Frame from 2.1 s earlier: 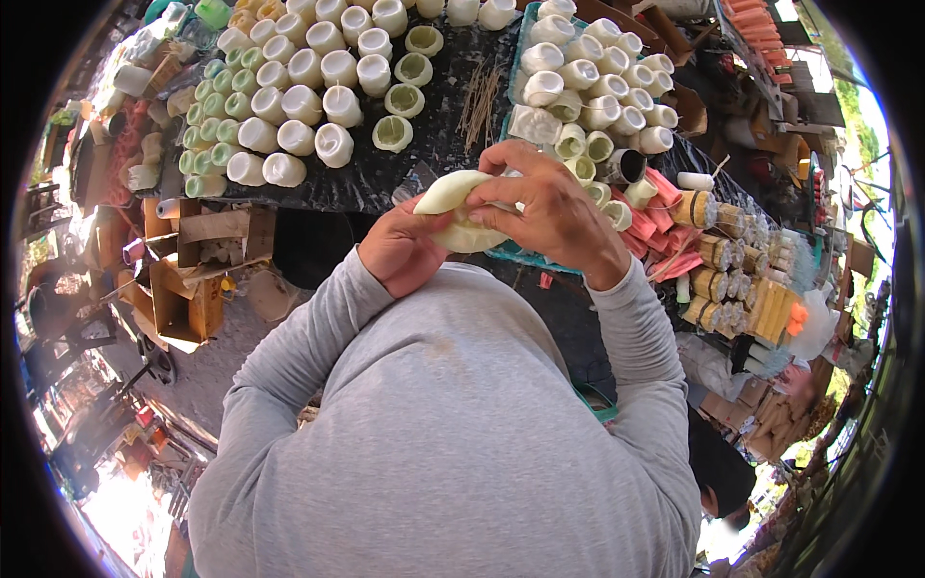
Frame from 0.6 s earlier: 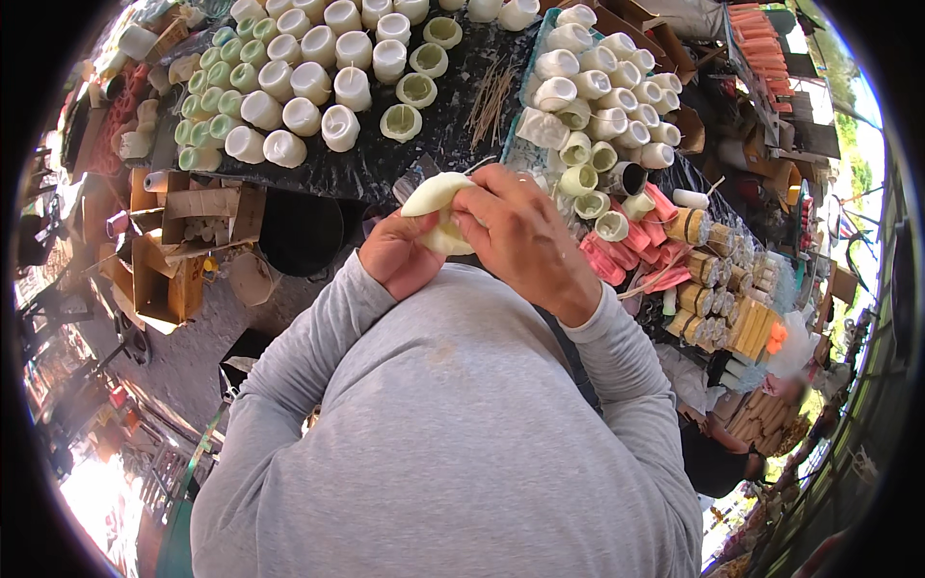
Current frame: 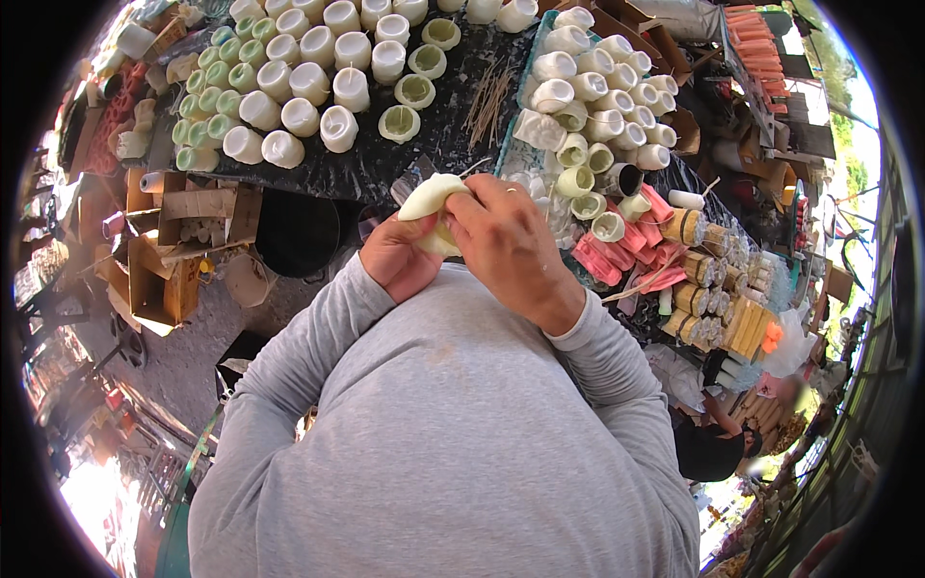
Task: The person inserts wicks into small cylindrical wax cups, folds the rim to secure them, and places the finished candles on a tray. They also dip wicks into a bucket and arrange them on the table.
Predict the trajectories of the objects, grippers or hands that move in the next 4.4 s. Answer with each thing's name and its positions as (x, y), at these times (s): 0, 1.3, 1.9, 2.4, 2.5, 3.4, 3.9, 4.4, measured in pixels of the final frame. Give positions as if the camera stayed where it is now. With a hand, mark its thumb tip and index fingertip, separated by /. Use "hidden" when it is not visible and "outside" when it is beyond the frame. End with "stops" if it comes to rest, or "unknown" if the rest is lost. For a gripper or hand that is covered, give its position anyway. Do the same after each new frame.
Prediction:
pale green-white cylindrical cup mold: (437, 211) (450, 204) (454, 227) (448, 224) (443, 229) (459, 225) (456, 232) (456, 240)
single white wick: (476, 165) (446, 124) (480, 146) (499, 179) (519, 161) (500, 221) (492, 238) (489, 247)
left hand: (428, 213)/(452, 188) (453, 247)/(445, 170) (448, 256)/(474, 206) (435, 254)/(460, 209) (440, 258)/(452, 205) (472, 248)/(463, 197) (470, 247)/(457, 216) (470, 253)/(457, 221)
right hand: (457, 223)/(457, 211) (473, 240)/(483, 234) (489, 153)/(465, 160) (542, 119)/(516, 114) (566, 109)/(540, 99) (513, 231)/(516, 222) (504, 246)/(507, 234) (502, 254)/(504, 243)

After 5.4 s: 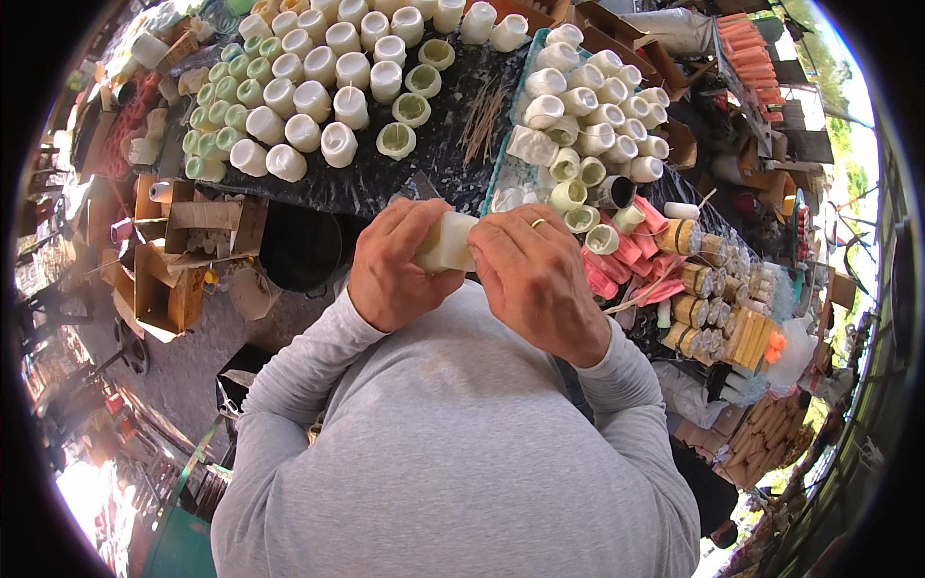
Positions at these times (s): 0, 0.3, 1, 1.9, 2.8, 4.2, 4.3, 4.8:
pale green-white cylindrical cup mold: (445, 241) (412, 229) (449, 255) (499, 257) (512, 270) (499, 255) (499, 254) (471, 246)
bunch of white wick strings: hidden hidden (495, 203) (536, 205) (531, 224) (554, 203) (559, 196) (546, 194)
left hand: (457, 262)/(450, 210) (424, 254)/(413, 193) (469, 234)/(466, 222) (517, 234)/(515, 231) (518, 242)/(512, 239) (509, 219)/(505, 222) (510, 222)/(507, 223) (502, 230)/(499, 224)
right hand: (484, 250)/(481, 240) (566, 206)/(567, 201) (498, 212)/(503, 212) (533, 218)/(527, 214) (521, 248)/(516, 245) (555, 211)/(547, 202) (560, 204)/(554, 197) (552, 182)/(545, 184)

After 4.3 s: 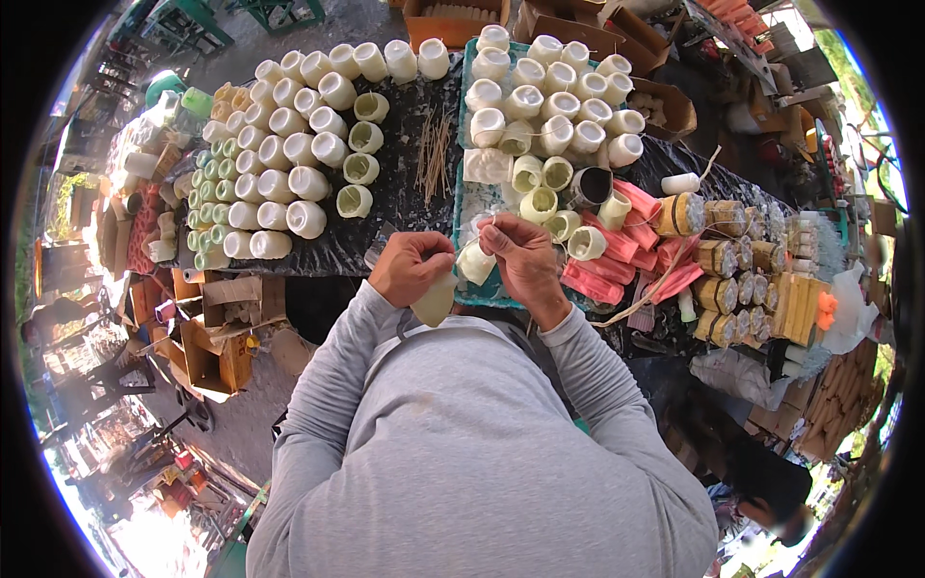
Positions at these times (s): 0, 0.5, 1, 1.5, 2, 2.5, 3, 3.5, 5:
pale green-white cylindrical cup mold: (434, 298) (403, 297) (389, 286) (487, 197) stops
bunch of white wick strings: (484, 221) (472, 223) (580, 195) (538, 212) (504, 226) (492, 236) (485, 241) (472, 241) (471, 223)
left hand: (449, 259)/(450, 260) (437, 271)/(439, 265) (424, 254)/(424, 252) (489, 231)/(494, 200) (498, 232)/(503, 236) (486, 229)/(487, 235) (481, 242)/(484, 245) (467, 240)/(464, 239) (466, 228)/(470, 225)
right hand: (487, 229)/(480, 224) (473, 209)/(470, 212) (575, 190)/(569, 194) (528, 241)/(535, 241) (509, 242)/(513, 241) (492, 240)/(489, 243) (485, 244)/(484, 244) (479, 240)/(477, 240) (480, 224)/(472, 222)

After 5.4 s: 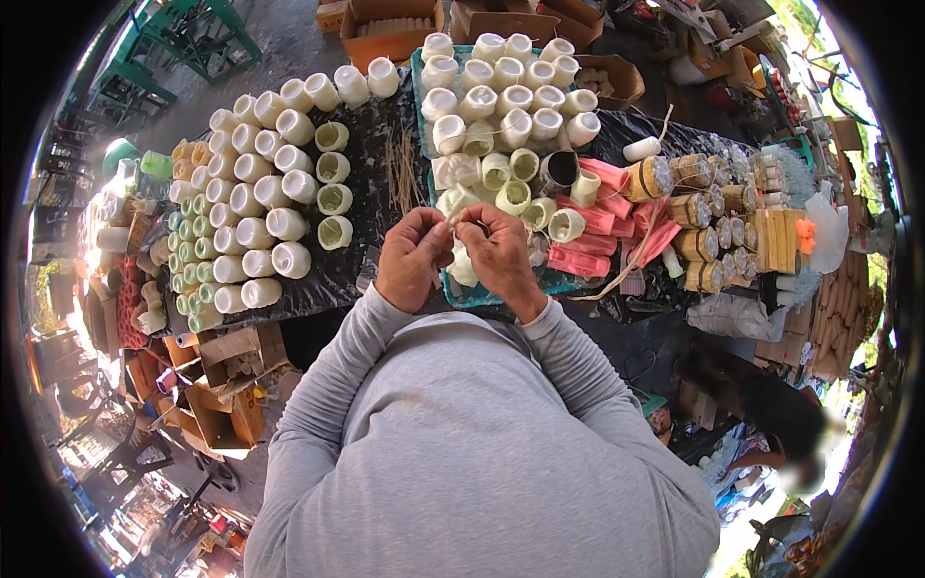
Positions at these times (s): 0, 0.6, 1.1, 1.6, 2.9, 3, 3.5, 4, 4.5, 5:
bunch of white wick strings: (449, 228) (434, 227) (428, 236) (427, 240) (390, 252) (388, 256) (376, 259) (366, 261) (350, 260) (384, 267)
left hand: (438, 219)/(442, 220) (431, 231)/(437, 229) (423, 237)/(426, 234) (426, 250)/(424, 251) (380, 254)/(385, 249) (386, 258)/(386, 250) (368, 253)/(371, 247) (364, 269)/(362, 260) (326, 243)/(340, 247) (374, 261)/(378, 257)
right hand: (460, 226)/(453, 230) (441, 228)/(439, 224) (431, 233)/(429, 234) (431, 238)/(428, 240) (403, 245)/(396, 245) (397, 250)/(391, 247) (381, 248)/(374, 248) (373, 257)/(373, 253) (372, 261)/(364, 263) (389, 263)/(390, 258)

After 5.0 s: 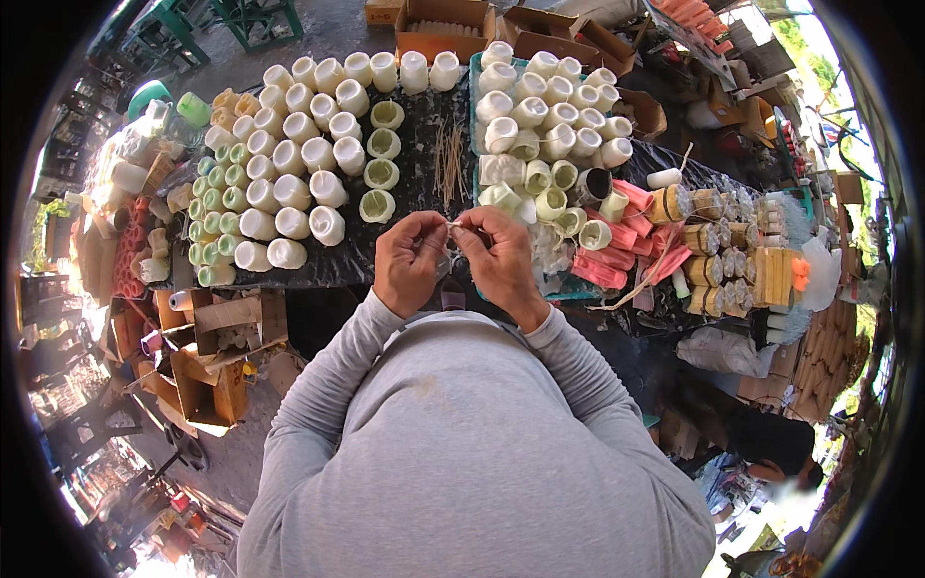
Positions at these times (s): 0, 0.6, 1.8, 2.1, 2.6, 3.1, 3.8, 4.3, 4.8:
bunch of white wick strings: (449, 234) (469, 265) (381, 329) (373, 345) (364, 357) (353, 370) (357, 363) (356, 345) (353, 363)
left hand: (441, 227)/(443, 224) (456, 250)/(458, 255) (367, 323)/(368, 318) (372, 340)/(369, 335) (362, 359)/(360, 348) (334, 355)/(339, 347) (328, 347)/(332, 341) (343, 345)/(335, 333) (361, 360)/(343, 336)
right hand: (456, 231)/(457, 227) (470, 263)/(469, 256) (395, 320)/(394, 314) (378, 339)/(374, 329) (365, 350)/(362, 345) (362, 353)/(358, 350) (367, 347)/(371, 342) (369, 356)/(363, 340) (368, 362)/(361, 353)

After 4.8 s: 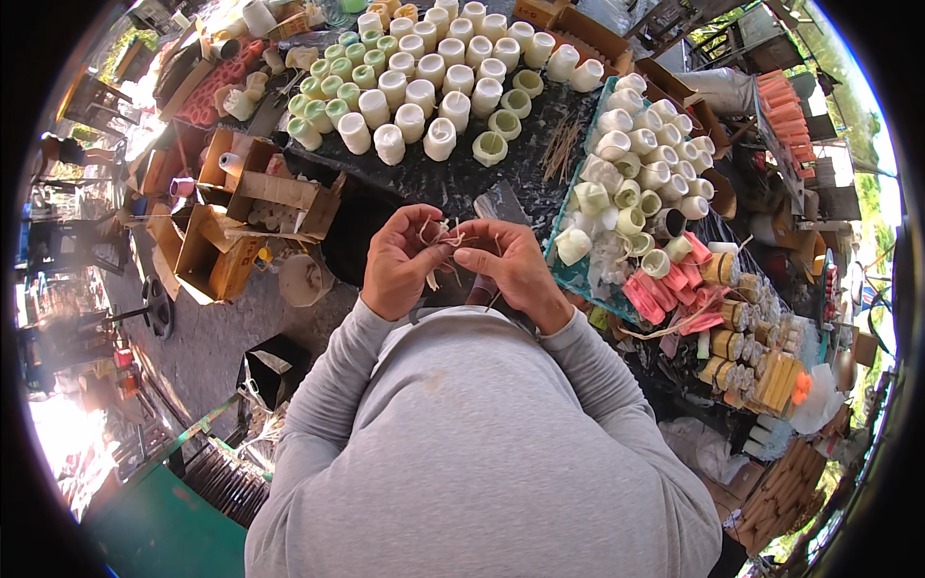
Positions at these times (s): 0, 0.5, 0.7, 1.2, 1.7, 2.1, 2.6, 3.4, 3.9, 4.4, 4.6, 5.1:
bunch of white wick strings: (439, 243) (438, 244) (438, 244) (435, 254) (431, 250) (427, 242) (413, 245) (435, 230) (458, 214) (420, 234) (397, 249) (369, 260)
left hand: (447, 244)/(440, 215) (433, 233)/(430, 211) (437, 237)/(435, 216) (445, 251)/(455, 246) (421, 233)/(433, 235) (420, 249)/(421, 231) (409, 259)/(406, 235) (436, 238)/(430, 219) (469, 226)/(454, 209) (427, 240)/(410, 228) (404, 254)/(388, 244) (372, 264)/(364, 260)
right hand: (461, 243)/(453, 236) (465, 233)/(462, 233) (461, 239)/(458, 237) (447, 248)/(446, 237) (454, 234)/(448, 229) (437, 263)/(444, 229) (434, 251)/(441, 225) (564, 198)/(551, 202) (490, 205)/(487, 198) (440, 229)/(455, 222) (411, 267)/(410, 260) (380, 267)/(381, 268)

